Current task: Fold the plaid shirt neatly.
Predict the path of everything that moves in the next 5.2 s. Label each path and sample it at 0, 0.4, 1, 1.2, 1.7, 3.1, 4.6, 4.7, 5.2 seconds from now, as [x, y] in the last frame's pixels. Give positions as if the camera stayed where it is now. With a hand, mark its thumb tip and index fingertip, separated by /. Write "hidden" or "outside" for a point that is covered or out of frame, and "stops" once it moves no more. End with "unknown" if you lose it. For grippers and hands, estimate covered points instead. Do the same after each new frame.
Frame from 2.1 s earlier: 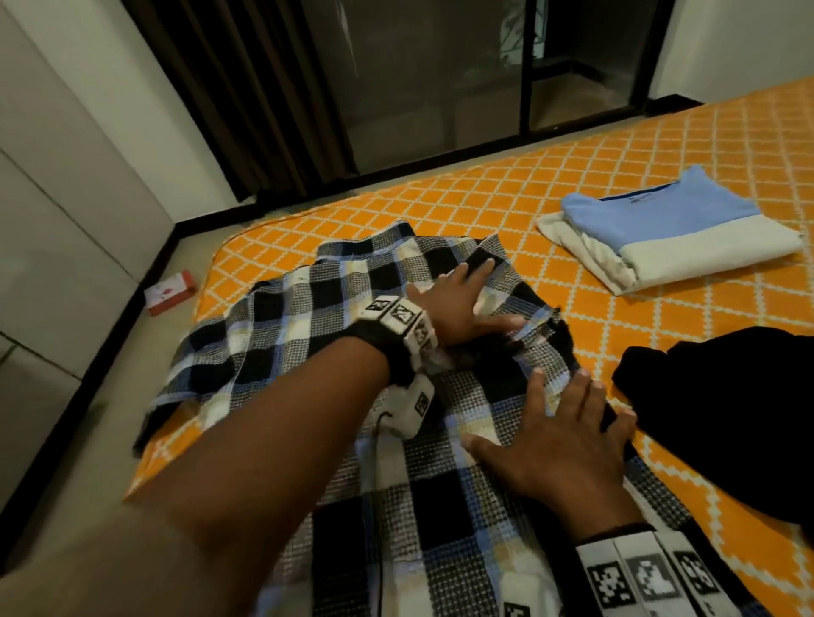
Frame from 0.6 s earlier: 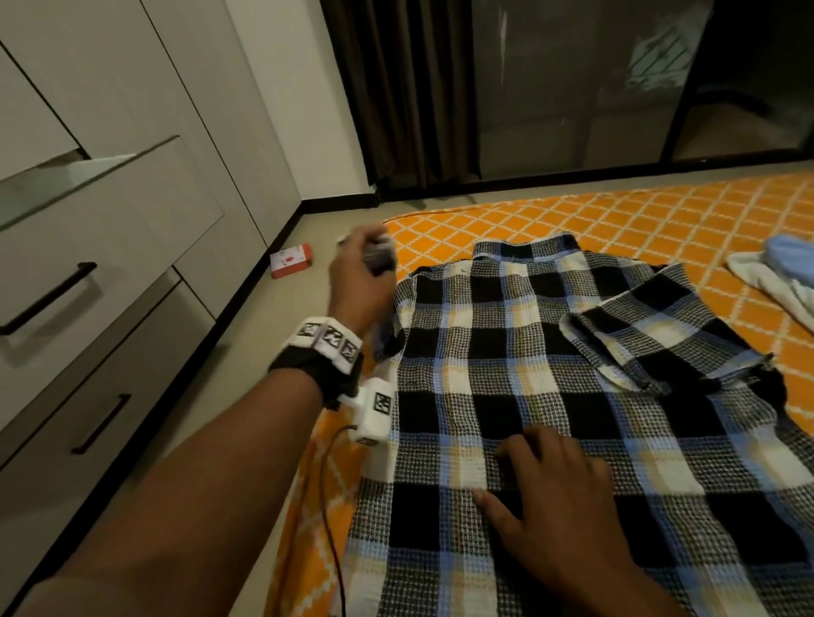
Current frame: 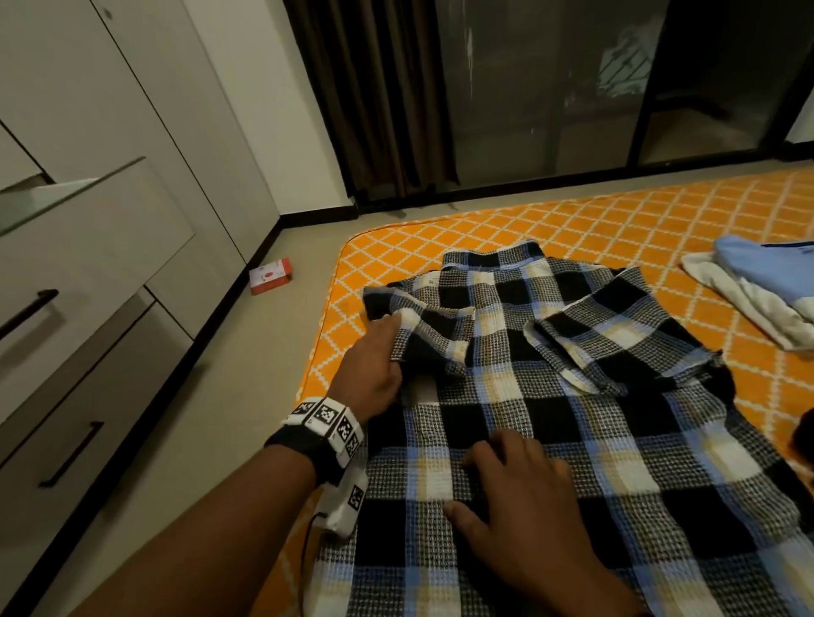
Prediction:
black and white plaid shirt: [521, 407] [521, 405] [537, 408] [521, 435] [558, 432] [551, 452] [559, 577] [554, 569] [605, 506]
left hand: [389, 365]/[400, 316] [404, 394]/[389, 326] [378, 396]/[406, 347] [398, 388]/[410, 350] [515, 361]/[488, 357] [739, 612]/[691, 449] outside/[423, 567] outside/[426, 557] [627, 401]/[612, 354]
right hand: [441, 502]/[462, 456] [442, 500]/[454, 441] [444, 499]/[465, 447] [446, 570]/[476, 500] [472, 533]/[483, 481] outside outside outside outside

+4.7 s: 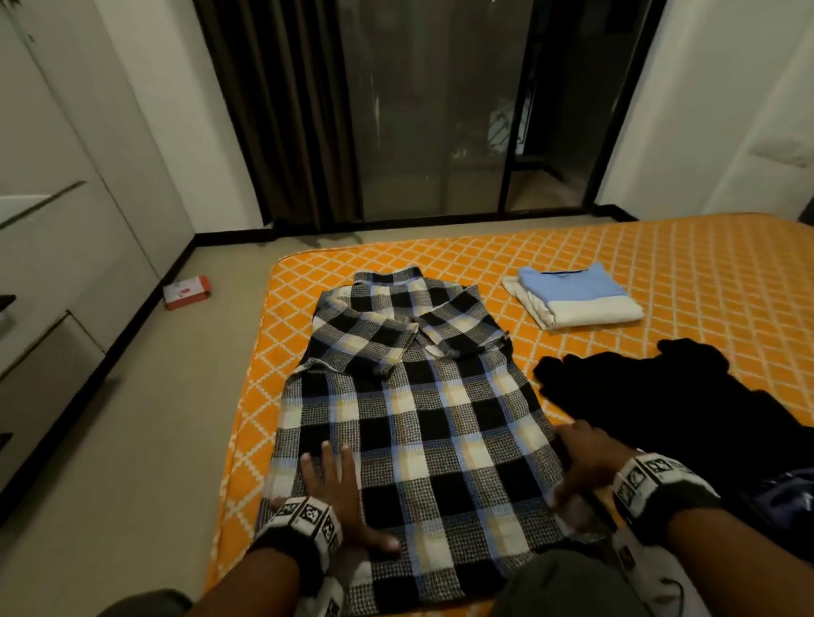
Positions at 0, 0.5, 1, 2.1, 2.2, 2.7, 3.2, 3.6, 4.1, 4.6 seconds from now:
black and white plaid shirt: [410, 430] [439, 404] [457, 405] [393, 402] [392, 405] [389, 421] [386, 440] [383, 457] [371, 426] [360, 426]
left hand: [402, 548]/[344, 446] [452, 352]/[446, 329] [492, 321]/[504, 312] [417, 306]/[401, 300] unknown
right hand: [537, 503]/[554, 438] [524, 414]/[549, 407] [521, 448]/[549, 427] [431, 470]/[427, 441] unknown

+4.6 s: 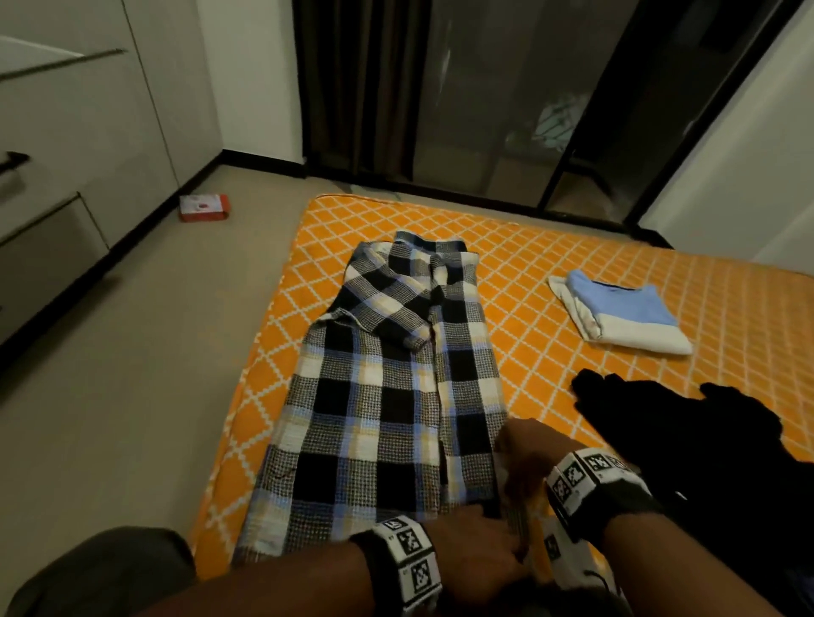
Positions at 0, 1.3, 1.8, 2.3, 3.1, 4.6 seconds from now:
black and white plaid shirt: [388, 394] [410, 374] [434, 378] [450, 376] [456, 362] [444, 389]
left hand: [509, 570]/[506, 571] [347, 309]/[319, 325] [414, 275]/[405, 276] [421, 321]/[423, 298] [446, 347]/[452, 298] [404, 467]/[379, 441]
right hand: [513, 496]/[502, 454] [331, 480]/[363, 486] unknown

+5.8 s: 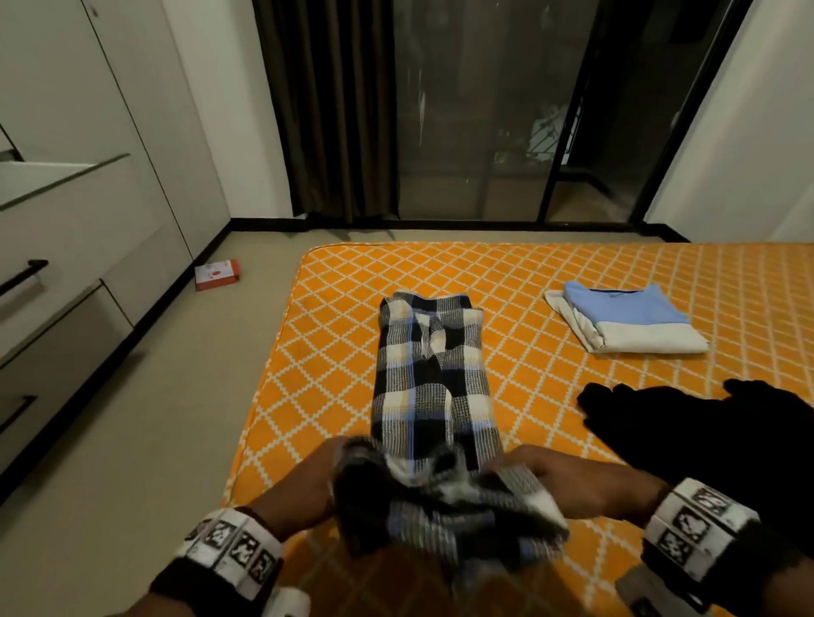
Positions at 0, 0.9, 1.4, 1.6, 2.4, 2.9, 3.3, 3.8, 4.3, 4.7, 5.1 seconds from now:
black and white plaid shirt: [435, 433] [437, 427] [427, 424] [429, 428] [429, 428] [440, 447] [447, 426] [447, 434] [445, 417] [445, 425] [449, 423]
left hand: [396, 461]/[389, 483] [400, 466]/[372, 406] [426, 518]/[418, 425] [426, 513]/[417, 427] [367, 446]/[400, 423] [370, 458]/[387, 459] [404, 395]/[385, 438] [401, 427]/[379, 433] [430, 412]/[393, 361] [402, 408]/[390, 363] [413, 406]/[418, 364]
right hand: [489, 498]/[465, 498] [494, 452]/[517, 441] [423, 450]/[428, 396] [421, 467]/[429, 411] [487, 460]/[453, 422] [490, 480]/[476, 469] [495, 414]/[495, 443] [493, 427]/[529, 432] [487, 400]/[506, 368] [488, 411]/[498, 387] [485, 403]/[513, 369]

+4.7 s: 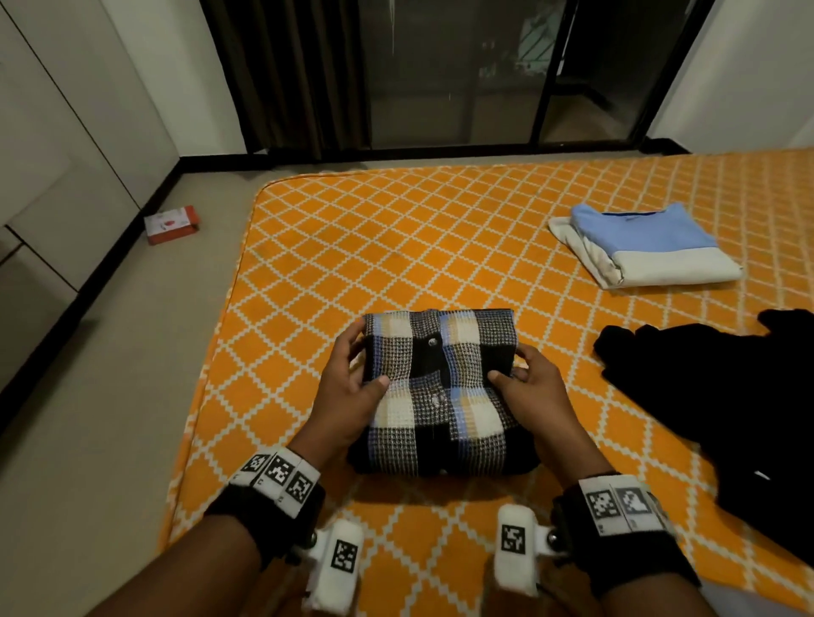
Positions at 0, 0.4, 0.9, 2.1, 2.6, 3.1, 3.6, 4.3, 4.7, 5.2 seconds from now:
black and white plaid shirt: [440, 392] [445, 391] [433, 398] [458, 404] [455, 424] [452, 426] [446, 434] [458, 432] [449, 428] [456, 407]
left hand: [385, 376]/[366, 321] [398, 374]/[401, 321] [430, 411]/[415, 352] [450, 412]/[463, 401] [410, 385]/[358, 340] [391, 429]/[359, 402] [424, 446]/[373, 373] [431, 432]/[358, 365] [423, 420]/[386, 417] [425, 417]/[418, 387]
right hand: [492, 370]/[502, 340] [488, 363]/[523, 318] [431, 380]/[473, 343] [419, 360]/[434, 309] [498, 314]/[523, 346] [478, 369]/[515, 335] [444, 414]/[484, 350] [480, 387]/[511, 365] [470, 406]/[513, 407] [496, 364]/[535, 385]

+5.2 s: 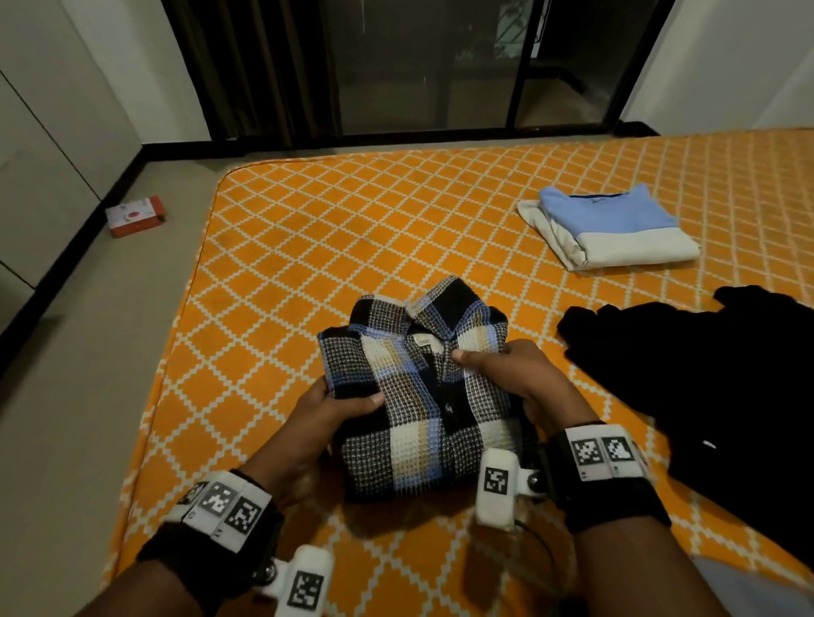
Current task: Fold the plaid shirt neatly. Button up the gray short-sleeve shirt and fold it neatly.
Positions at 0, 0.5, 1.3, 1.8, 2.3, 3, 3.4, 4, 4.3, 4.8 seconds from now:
black and white plaid shirt: [417, 392] [426, 394] [634, 155] [614, 214] [646, 218] [646, 218] [646, 218] [646, 218] [646, 218] hidden
black garment: [719, 388] [719, 388] [719, 388] [719, 388] [719, 388] outside hidden hidden hidden hidden
gray short-sleeve shirt: [750, 592] [750, 592] [750, 592] [750, 592] [750, 592] [750, 592] outside outside outside hidden
left hand: [383, 403]/[378, 373] [401, 415]/[369, 364] [631, 193]/[560, 160] [615, 298]/[619, 228] outside outside outside outside unknown
right hand: [457, 348]/[495, 367] [473, 412]/[475, 347] [677, 167]/[684, 154] [659, 213]/[669, 201] outside outside unknown

